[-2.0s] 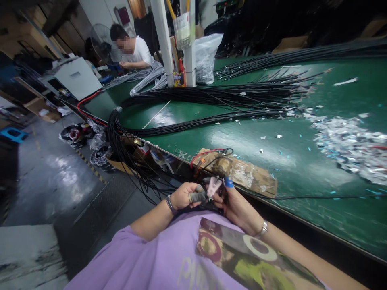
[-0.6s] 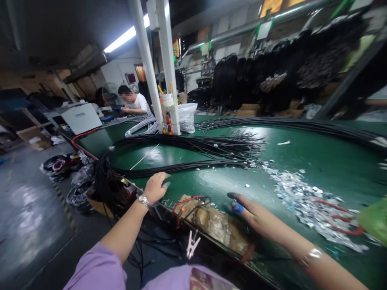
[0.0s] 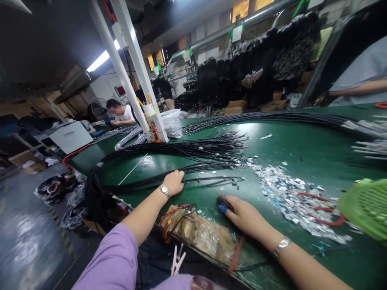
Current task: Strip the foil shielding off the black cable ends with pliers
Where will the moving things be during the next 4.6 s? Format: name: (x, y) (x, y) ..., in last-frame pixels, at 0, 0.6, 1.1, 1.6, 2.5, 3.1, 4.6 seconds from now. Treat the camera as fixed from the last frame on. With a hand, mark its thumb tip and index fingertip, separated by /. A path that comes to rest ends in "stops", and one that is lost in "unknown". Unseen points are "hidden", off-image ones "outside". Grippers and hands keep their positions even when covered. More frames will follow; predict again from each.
small black cutting pliers: (224, 203) (226, 202) (250, 193) (245, 193) (251, 193) (235, 196) (232, 194)
small bunch of black cables: (193, 180) (217, 177) (220, 190) (215, 185) (213, 183) (220, 192) (211, 181)
left hand: (182, 183)/(183, 177) (229, 179)/(223, 184) (231, 196)/(221, 200) (232, 192)/(222, 194) (227, 190)/(218, 195) (211, 191)/(216, 188) (224, 188)/(217, 193)
right hand: (222, 206)/(220, 208) (222, 205)/(218, 196) (229, 188)/(232, 193) (227, 191)/(228, 191) (235, 186)/(230, 192) (226, 194)/(227, 201) (225, 198)/(221, 197)

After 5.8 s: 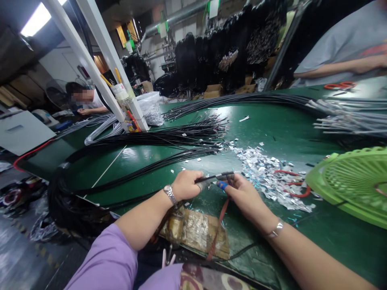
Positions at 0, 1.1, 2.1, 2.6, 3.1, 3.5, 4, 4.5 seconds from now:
small black cutting pliers: (231, 180) (231, 178) (228, 182) (227, 181) (229, 182) (229, 183) (230, 180) (222, 178)
small bunch of black cables: (202, 180) (203, 180) (203, 178) (202, 177) (205, 181) (206, 181) (206, 181) (196, 167)
left hand: (208, 184)/(202, 186) (209, 183)/(205, 185) (219, 182)/(207, 187) (215, 187)/(206, 188) (207, 185)/(203, 189) (208, 185)/(203, 189) (207, 185)/(204, 189) (206, 170)/(201, 175)
right hand: (215, 181)/(221, 179) (218, 186)/(222, 181) (214, 181)/(214, 182) (215, 182)/(213, 180) (212, 183)/(217, 185) (213, 185)/(218, 189) (214, 181)/(219, 185) (219, 181)/(216, 178)

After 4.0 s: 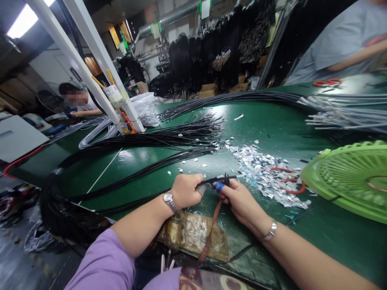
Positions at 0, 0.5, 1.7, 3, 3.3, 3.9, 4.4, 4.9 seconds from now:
small black cutting pliers: (227, 180) (219, 178) (216, 179) (226, 180) (224, 182) (225, 179) (226, 182) (224, 182)
small bunch of black cables: (203, 182) (192, 168) (196, 173) (204, 188) (204, 191) (200, 186) (201, 189) (201, 190)
left hand: (204, 186)/(202, 190) (202, 171)/(198, 176) (207, 176)/(200, 180) (203, 192)/(200, 195) (204, 197)/(200, 199) (205, 190)/(199, 194) (201, 194)/(195, 195) (204, 196)/(196, 197)
right hand: (211, 182)/(216, 186) (216, 181)/(213, 178) (215, 183)/(213, 184) (211, 184)/(217, 183) (210, 192)/(216, 187) (215, 186)/(218, 186) (212, 193)/(216, 190) (211, 194)/(216, 188)

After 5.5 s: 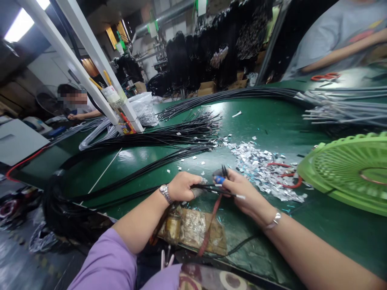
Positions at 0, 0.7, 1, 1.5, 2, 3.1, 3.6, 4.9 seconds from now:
small black cutting pliers: (225, 173) (217, 181) (217, 182) (219, 182) (218, 182) (230, 174) (232, 175) (217, 178)
small bunch of black cables: (200, 186) (206, 179) (207, 182) (207, 181) (209, 182) (201, 173) (205, 177) (193, 166)
left hand: (203, 191)/(197, 191) (193, 182)/(196, 181) (195, 183)/(197, 181) (194, 184)/(197, 182) (195, 185)/(198, 184) (213, 179)/(204, 181) (200, 183)/(203, 178) (206, 168)/(199, 175)
right hand: (211, 175)/(216, 178) (213, 183)/(208, 184) (213, 184)/(206, 182) (212, 185)/(208, 191) (217, 188)/(210, 190) (212, 176)/(216, 168) (210, 176)/(215, 171) (213, 179)/(211, 179)

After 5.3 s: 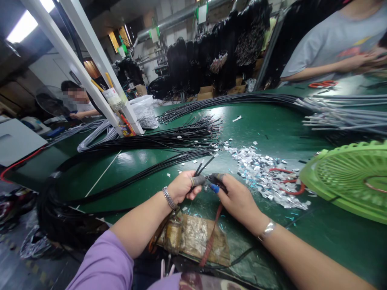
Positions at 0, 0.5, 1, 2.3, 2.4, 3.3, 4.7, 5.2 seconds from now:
small black cutting pliers: (218, 182) (227, 181) (229, 180) (212, 185) (209, 186) (210, 188) (231, 185) (235, 186)
small bunch of black cables: (197, 172) (199, 175) (201, 177) (195, 175) (198, 177) (207, 186) (203, 186) (196, 175)
left hand: (210, 175)/(201, 182) (214, 180)/(203, 181) (216, 181)/(205, 183) (200, 180)/(196, 181) (194, 180)/(194, 179) (196, 187)/(200, 183) (203, 191)/(200, 195) (212, 182)/(200, 185)
right hand: (214, 185)/(211, 185) (214, 178)/(213, 179) (210, 182)/(214, 179) (209, 184)/(209, 193) (207, 186)/(208, 195) (207, 188)/(211, 195) (213, 186)/(218, 184) (215, 188)/(216, 179)

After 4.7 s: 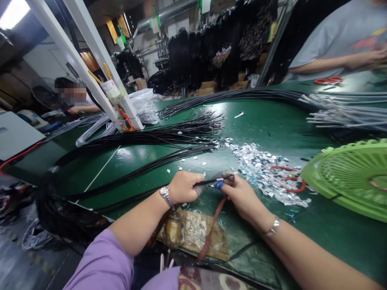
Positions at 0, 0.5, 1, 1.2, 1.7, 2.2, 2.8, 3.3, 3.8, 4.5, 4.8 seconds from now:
small black cutting pliers: (232, 181) (236, 183) (230, 178) (231, 177) (226, 179) (232, 178) (221, 181) (220, 184) (221, 185) (215, 181) (215, 180)
small bunch of black cables: (203, 182) (197, 172) (201, 177) (208, 184) (197, 180) (197, 169) (196, 172) (198, 177) (200, 175) (192, 166) (195, 170)
left hand: (203, 187)/(200, 191) (213, 178)/(201, 181) (204, 183)/(199, 184) (199, 188)/(200, 186) (209, 189)/(200, 189) (209, 174)/(198, 179) (203, 176)/(198, 179) (204, 180)/(198, 184) (216, 182)/(201, 186) (207, 168)/(199, 175) (211, 173)/(200, 180)
right hand: (214, 183)/(219, 181) (215, 184)/(216, 176) (211, 183)/(215, 177) (217, 184)/(218, 176) (215, 192)/(218, 186) (214, 178)/(216, 178) (216, 181)/(212, 182) (218, 182)/(216, 183) (215, 181)/(221, 190) (213, 184)/(217, 190) (215, 186)/(213, 186)

